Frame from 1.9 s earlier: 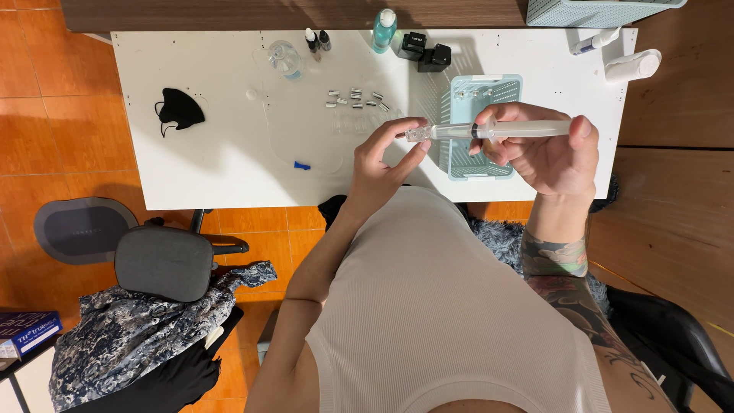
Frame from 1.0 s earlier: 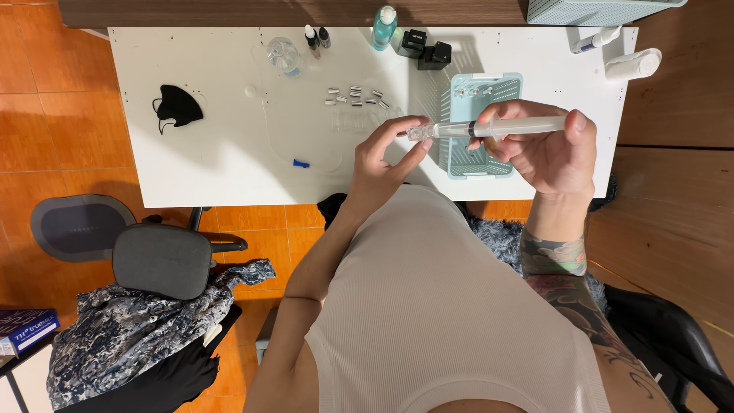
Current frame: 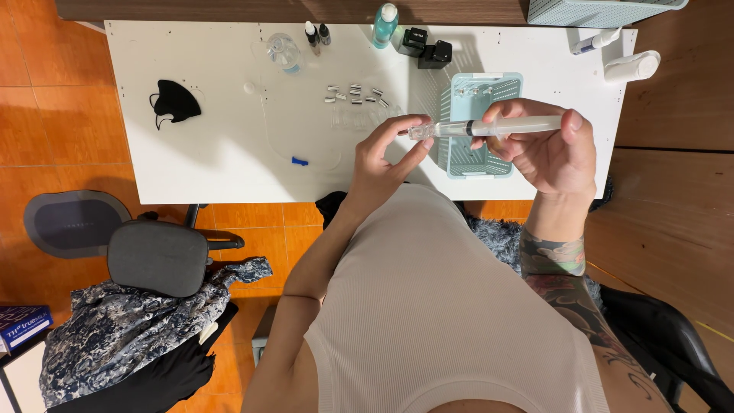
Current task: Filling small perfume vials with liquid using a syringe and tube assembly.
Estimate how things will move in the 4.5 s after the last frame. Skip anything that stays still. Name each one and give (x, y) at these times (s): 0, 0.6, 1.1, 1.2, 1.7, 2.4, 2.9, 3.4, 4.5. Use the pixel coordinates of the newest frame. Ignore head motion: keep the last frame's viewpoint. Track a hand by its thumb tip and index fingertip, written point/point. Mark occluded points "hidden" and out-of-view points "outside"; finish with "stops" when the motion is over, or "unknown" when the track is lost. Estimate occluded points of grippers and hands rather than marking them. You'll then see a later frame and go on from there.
clear plastic syringe: (495, 126) (494, 127) (491, 126) (490, 126) (373, 40) (280, 31) (277, 35) (276, 37) hidden
small clear glass vial: (419, 132) (419, 132) (417, 132) (417, 132) (371, 141) (325, 133) (330, 130) (332, 133) (361, 130)
left hand: (430, 141)/(424, 121) (430, 141)/(424, 121) (429, 140)/(423, 121) (427, 140)/(421, 121) (377, 150)/(371, 131) (331, 140)/(321, 124) (337, 139)/(327, 121) (339, 141)/(330, 122) (370, 138)/(359, 122)
right hand: (579, 114)/(485, 115) (573, 115)/(484, 116) (565, 113)/(484, 116) (567, 114)/(483, 117) (397, 26)/(361, 34) (283, 14)/(271, 28) (276, 21)/(270, 31) (274, 33)/(269, 39) (397, 119)/(400, 113)

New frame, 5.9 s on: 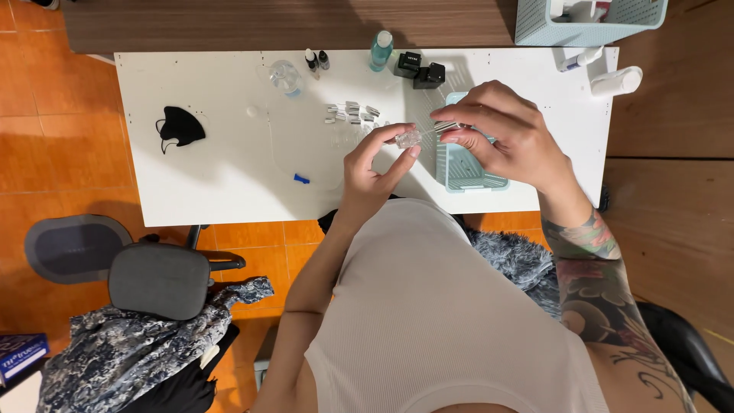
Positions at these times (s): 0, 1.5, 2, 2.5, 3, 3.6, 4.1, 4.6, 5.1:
small clear glass vial: (407, 139) (428, 147) (431, 150) (434, 151) (432, 149) (454, 133) (494, 114) (459, 124) (456, 126)
small silver spray pump cap: (445, 126) (448, 145) (450, 145) (453, 149) (451, 147) (472, 132) (500, 115) (465, 125) (461, 126)
left hand: (416, 149)/(409, 128) (436, 156)/(436, 136) (437, 157)/(437, 139) (437, 158)/(437, 137) (435, 156)/(435, 137) (453, 142)/(451, 121) (406, 141)/(396, 112) (367, 149)/(357, 129) (361, 152)/(352, 133)
right hand: (439, 132)/(435, 116) (445, 159)/(429, 130) (438, 160)/(440, 117) (441, 157)/(433, 144) (437, 155)/(432, 138) (458, 146)/(460, 120) (490, 122)/(496, 110) (456, 126)/(459, 122) (449, 130)/(458, 119)

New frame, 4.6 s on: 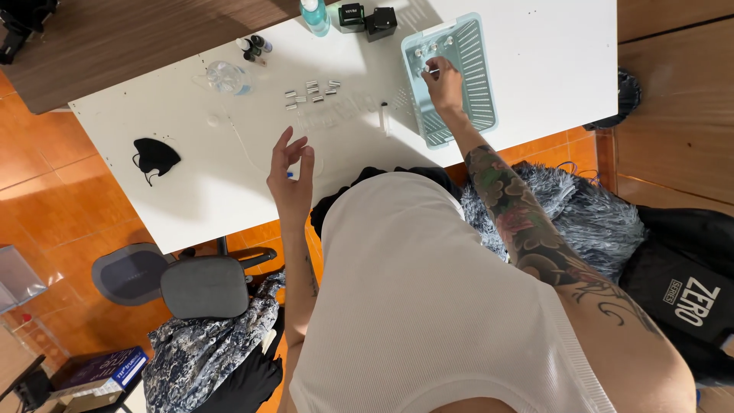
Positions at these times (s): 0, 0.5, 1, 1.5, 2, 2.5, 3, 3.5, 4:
clear plastic syringe: (385, 119) (385, 119) (385, 119) (388, 111) (376, 119) (381, 168) (384, 181) (386, 176) (391, 180)
small clear glass vial: (427, 71) (424, 74) (413, 81) stops
small silver spray pump cap: (434, 70) (431, 72) (419, 80) stops
clear tube with blue nozzle: (291, 174) (291, 174) (291, 174) (283, 172) (281, 164) (291, 182) (304, 199) (291, 197) (270, 186)
left hand: (307, 149)/(292, 130) (308, 151)/(293, 131) (327, 162)/(316, 161) (322, 167)/(318, 167) (289, 167)/(288, 162) (304, 176)/(306, 170) (330, 189)/(330, 181) (331, 187)/(328, 180) (334, 188)/(334, 185)
right hand: (425, 73)/(427, 67) (419, 79)/(426, 64) (417, 90)/(413, 83) (379, 116)/(399, 105) (378, 118)/(371, 124) (357, 182)/(355, 161) (359, 194)/(350, 176) (364, 187)/(357, 173) (370, 189)/(362, 177)

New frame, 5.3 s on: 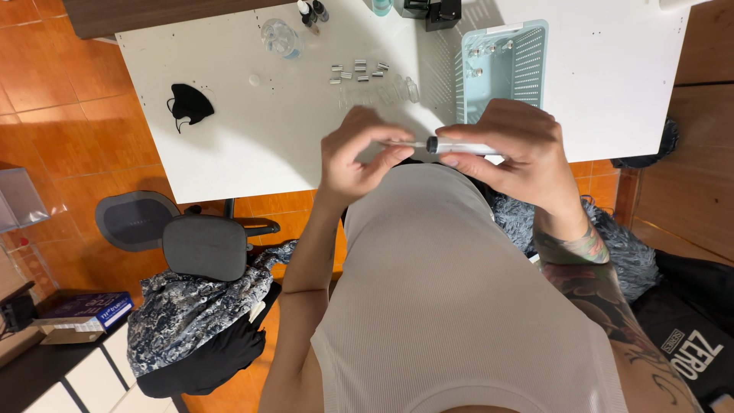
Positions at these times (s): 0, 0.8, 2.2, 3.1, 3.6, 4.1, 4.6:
clear plastic syringe: (463, 147) (517, 103) (483, 110) (402, 112) (401, 127) (403, 128) (410, 128)
clear tube with blue nozzle: (396, 143) (406, 94) (393, 97) (331, 89) (326, 97) stops
left hand: (414, 148)/(411, 135) (389, 108)/(397, 105) (378, 122)/(368, 122) (381, 116)/(389, 82) (379, 130)/(393, 108) stops
right hand: (442, 153)/(439, 134) (493, 106)/(499, 86) (456, 116)/(460, 99) (432, 129)/(445, 121) (434, 148)/(449, 144) (454, 155)/(469, 154) (467, 157)/(484, 158)

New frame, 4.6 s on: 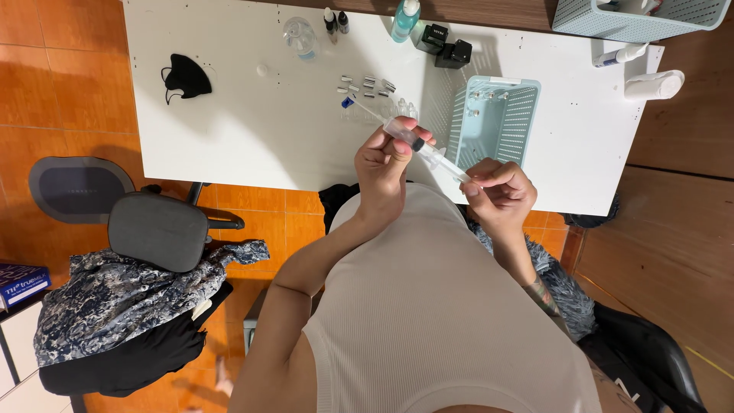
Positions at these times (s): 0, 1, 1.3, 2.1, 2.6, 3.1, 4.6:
clear plastic syringe: (423, 148) (430, 143) (446, 130) (457, 138) (455, 138) (456, 138) (424, 127)
clear tube with blue nozzle: (352, 101) (359, 74) (395, 44) (409, 48) (409, 50) (410, 51) (380, 54)
left hand: (401, 141)/(414, 125) (418, 139)/(430, 97) (454, 141)/(464, 112) (467, 156)/(476, 135) (465, 158)/(476, 140) (470, 159)/(480, 150) (428, 137)/(440, 113)
right hand: (466, 185)/(480, 188) (462, 193)/(474, 191) (463, 192)/(469, 191) (460, 195)/(465, 191) (459, 194)/(466, 189) (464, 190)/(471, 185) (440, 172)/(451, 172)

